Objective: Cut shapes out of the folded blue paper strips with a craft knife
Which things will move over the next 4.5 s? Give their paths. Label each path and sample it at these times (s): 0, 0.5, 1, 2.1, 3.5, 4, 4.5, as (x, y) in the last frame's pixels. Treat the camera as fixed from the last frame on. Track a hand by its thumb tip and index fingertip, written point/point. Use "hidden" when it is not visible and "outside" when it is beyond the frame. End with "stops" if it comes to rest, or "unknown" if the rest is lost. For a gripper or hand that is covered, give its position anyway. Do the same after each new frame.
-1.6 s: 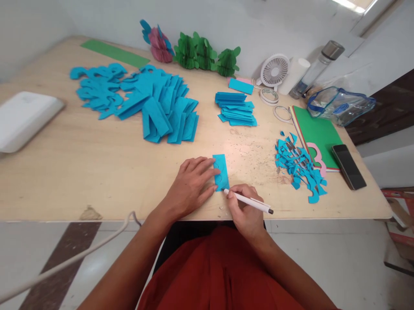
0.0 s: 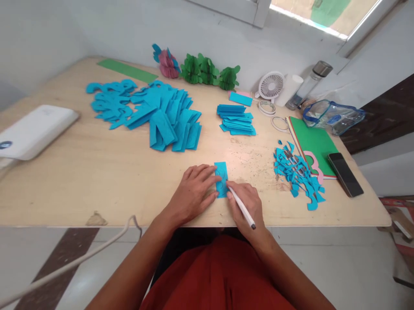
white pen-style craft knife: (242, 207) (237, 213) (236, 215) (238, 174) (238, 179) stops
right hand: (231, 194)/(224, 185) (227, 195)/(222, 186) (226, 196)/(221, 186) (222, 170)/(220, 172) (224, 173)/(222, 175) stops

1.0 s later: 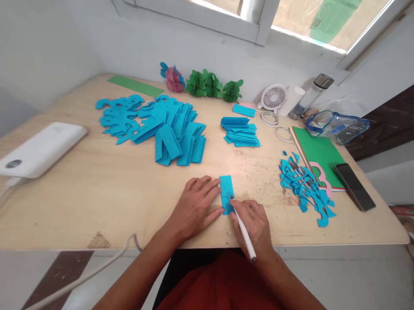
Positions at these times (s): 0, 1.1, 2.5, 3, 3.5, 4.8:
white pen-style craft knife: (245, 234) (245, 189) (245, 194) (247, 196) stops
right hand: (233, 213)/(227, 203) (228, 185)/(226, 187) (231, 188)/(228, 190) (232, 190)/(230, 192) stops

